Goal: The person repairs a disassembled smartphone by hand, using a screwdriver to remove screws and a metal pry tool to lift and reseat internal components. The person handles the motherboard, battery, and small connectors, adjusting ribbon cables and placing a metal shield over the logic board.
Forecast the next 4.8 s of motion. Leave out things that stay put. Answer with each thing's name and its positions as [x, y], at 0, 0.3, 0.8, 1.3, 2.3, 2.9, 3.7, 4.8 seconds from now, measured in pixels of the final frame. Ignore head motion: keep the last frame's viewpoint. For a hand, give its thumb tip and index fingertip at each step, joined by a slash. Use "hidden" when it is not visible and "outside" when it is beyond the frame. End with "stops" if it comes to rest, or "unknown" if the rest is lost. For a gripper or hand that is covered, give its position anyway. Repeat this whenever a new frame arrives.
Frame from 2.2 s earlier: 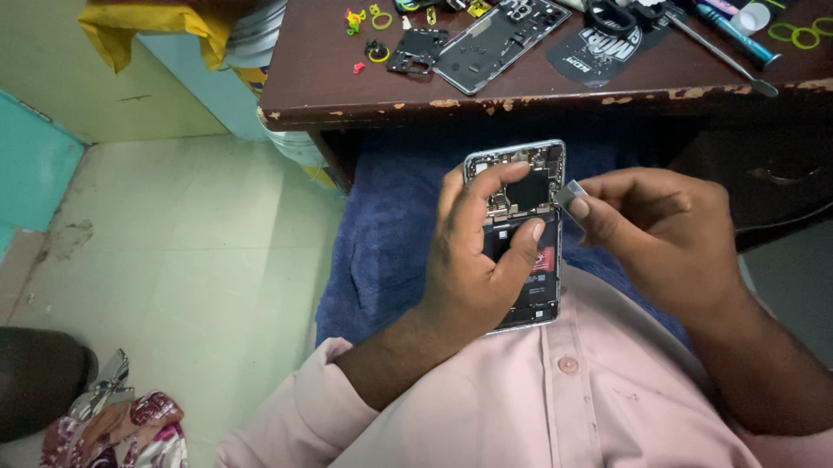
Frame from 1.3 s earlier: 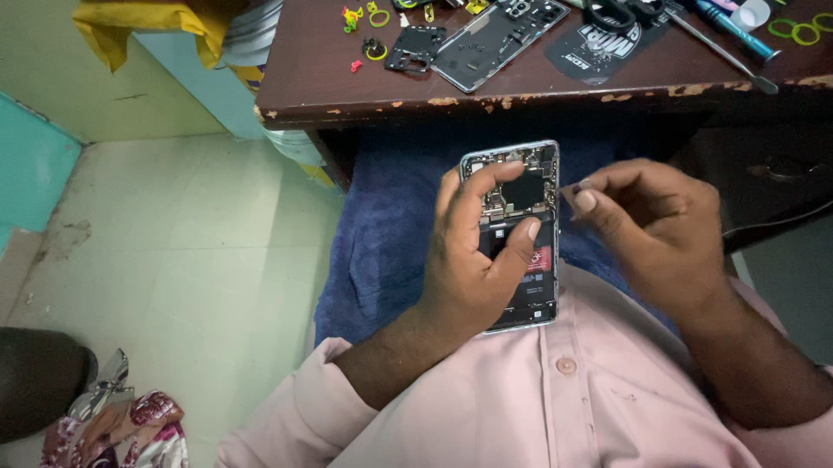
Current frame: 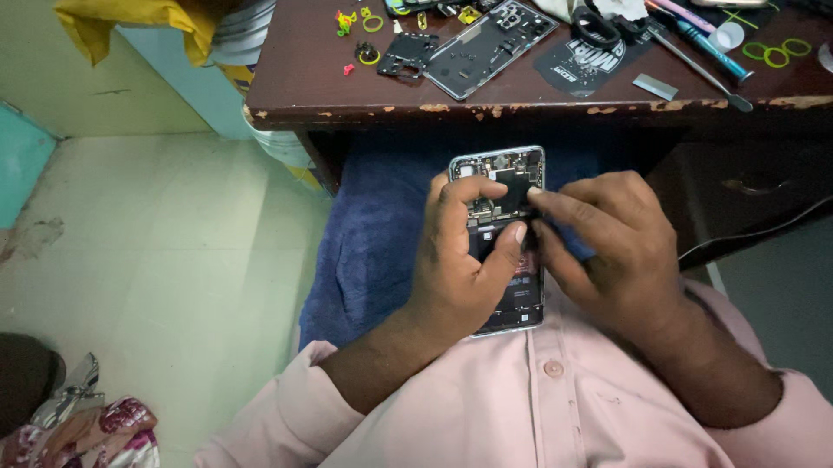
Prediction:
left hand: [517, 231]/[497, 190] [517, 232]/[500, 194] [521, 232]/[514, 190] [523, 235]/[526, 197] [520, 209]/[520, 197] [522, 216]/[520, 204] [528, 219]/[527, 209] [535, 223]/[535, 208]
right hand: [541, 228]/[538, 191] [541, 228]/[540, 200] [538, 227]/[545, 204] [546, 215]/[546, 203] [550, 208]/[542, 196] [551, 212]/[541, 205] [557, 211]/[543, 207] [548, 215]/[544, 199]

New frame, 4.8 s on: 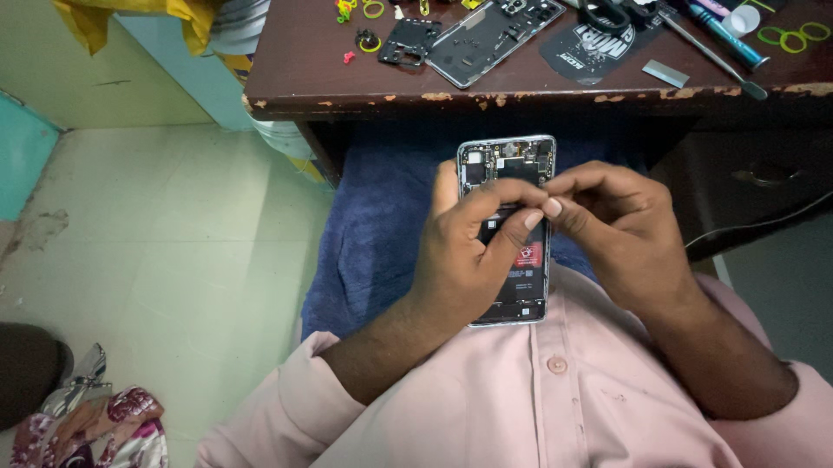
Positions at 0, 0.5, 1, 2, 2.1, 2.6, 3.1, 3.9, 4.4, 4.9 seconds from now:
opened smartphone with exposed board and battery: [505, 230] [512, 230] [508, 231] [505, 228] [505, 228] [508, 228] [510, 232] [522, 234] [533, 231] [532, 233]
left hand: [542, 216]/[542, 200] [527, 214]/[520, 184] [531, 211]/[521, 181] [535, 222]/[538, 207] [539, 219]/[540, 202] [544, 216]/[535, 199] [538, 222]/[534, 202] [542, 227]/[498, 148] [543, 236]/[523, 177] [541, 239]/[524, 182]
right hand: [555, 208]/[551, 192] [567, 199]/[571, 186] [560, 215]/[569, 198] [562, 218]/[570, 201] [563, 219]/[568, 201] [562, 215]/[573, 199] [557, 225]/[574, 203] [561, 228]/[567, 195] [568, 216]/[568, 199] [569, 218]/[566, 196]

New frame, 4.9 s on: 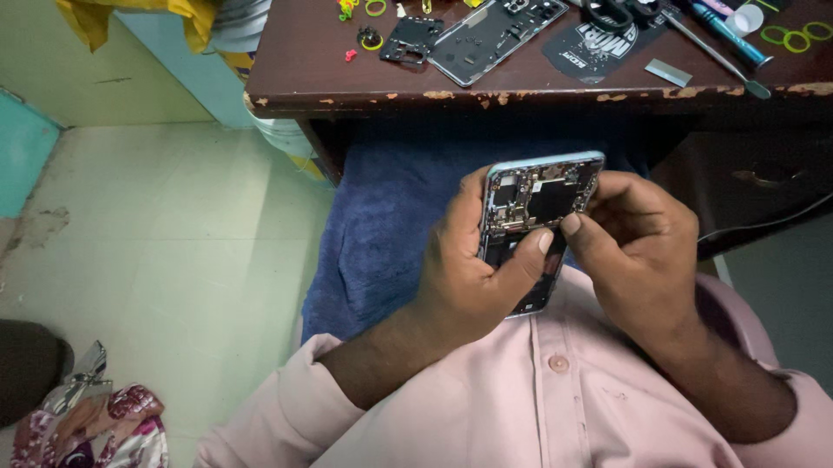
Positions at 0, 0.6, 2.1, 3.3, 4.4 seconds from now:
opened smartphone with exposed board and battery: [531, 231] [533, 232] [513, 225] [523, 228] [525, 229]
left hand: [541, 238]/[524, 180] [538, 238]/[521, 175] [522, 220]/[503, 169] [534, 227]/[518, 173] [535, 230]/[517, 178]
right hand: [569, 216]/[566, 195] [562, 216]/[555, 204] [564, 213]/[545, 197] [565, 213]/[555, 212] [562, 219]/[553, 208]

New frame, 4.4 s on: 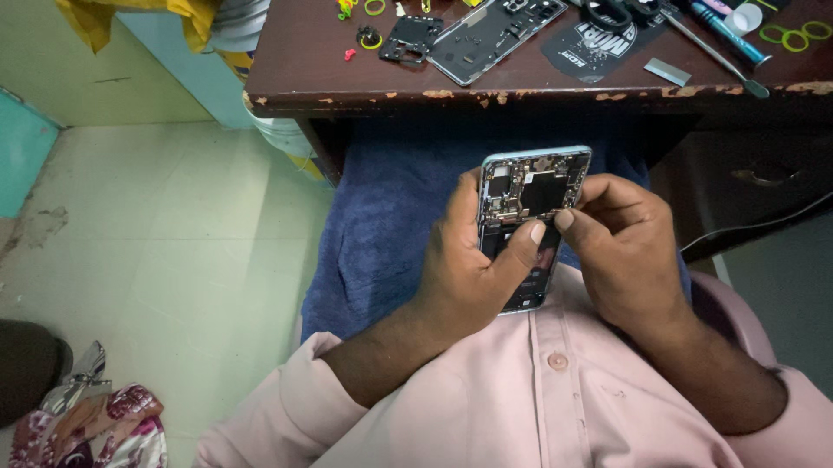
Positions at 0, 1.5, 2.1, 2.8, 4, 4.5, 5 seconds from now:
opened smartphone with exposed board and battery: [526, 227] [532, 230] [530, 227] [532, 230] [545, 233] [535, 237] [545, 229]
left hand: [535, 229]/[518, 176] [539, 234]/[522, 182] [537, 232]/[520, 182] [541, 232]/[528, 184] [554, 241]/[538, 190] [536, 221]/[535, 213] [534, 223]/[546, 197]
right hand: [562, 217]/[553, 207] [573, 209]/[577, 212] [577, 207]/[568, 202] [574, 204]/[570, 205] [621, 185]/[597, 186] [606, 193]/[577, 183] [589, 195]/[570, 203]

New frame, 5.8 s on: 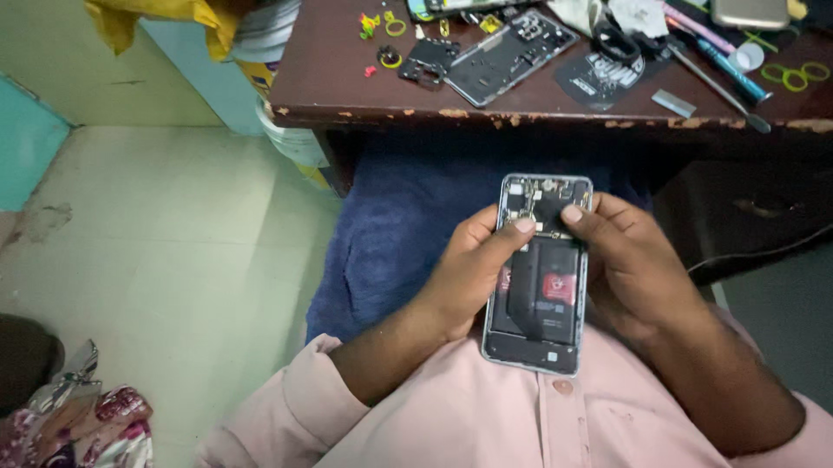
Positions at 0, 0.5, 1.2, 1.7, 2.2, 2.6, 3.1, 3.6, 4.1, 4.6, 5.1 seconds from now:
opened smartphone with exposed board and battery: [539, 270] [507, 334] [521, 325] stops
left hand: [528, 223]/[547, 220] [523, 299]/[546, 301] [507, 252]/[553, 288] [511, 260]/[541, 291] [510, 258]/[542, 293] [510, 260]/[540, 297] [510, 259]/[542, 294] [510, 257]/[544, 292] [508, 257]/[543, 288] stops
right hand: [575, 209]/[556, 212] [575, 217]/[565, 217] [533, 53]/[514, 27] [502, 94]/[477, 48] [512, 90]/[491, 34] [506, 105]/[473, 44] [508, 107]/[478, 49] [529, 65]/[509, 45] [600, 27]/[569, 11] [551, 50]/[534, 23] [554, 58]/[536, 48]

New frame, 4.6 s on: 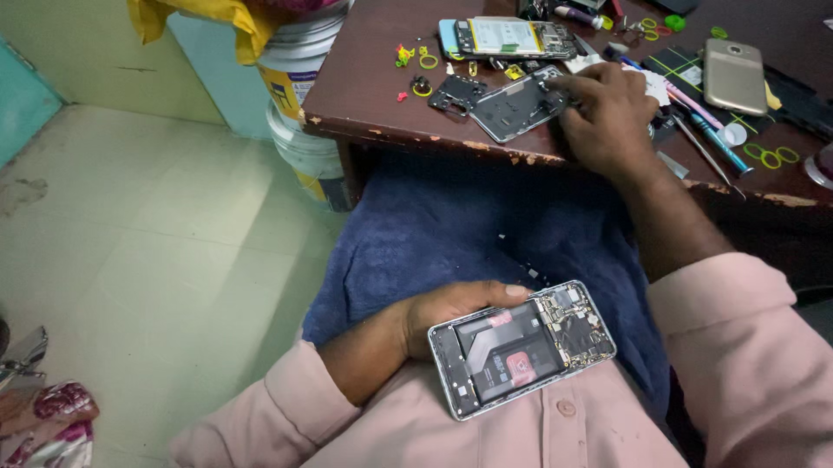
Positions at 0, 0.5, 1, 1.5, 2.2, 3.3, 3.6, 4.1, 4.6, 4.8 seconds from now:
opened smartphone with exposed board and battery: [521, 348] [520, 349] [520, 349] [519, 348] [520, 350] [517, 347] [517, 347] [518, 349] [514, 332] [510, 305]
left hand: [517, 291]/[548, 321] [516, 290]/[549, 320] [516, 291]/[549, 319] [515, 290]/[552, 316] [514, 292]/[546, 318] [512, 290]/[547, 318] [515, 289]/[547, 317] [514, 290]/[548, 317] [498, 270]/[538, 297] [487, 254]/[525, 273]
right hand: [567, 112]/[554, 87] [569, 119]/[554, 108] [595, 111]/[573, 99] [581, 111]/[581, 63] [545, 95]/[571, 50] [548, 94]/[552, 88] [528, 122]/[512, 107] [513, 118]/[511, 105] [508, 104]/[510, 87] [538, 100]/[545, 98]

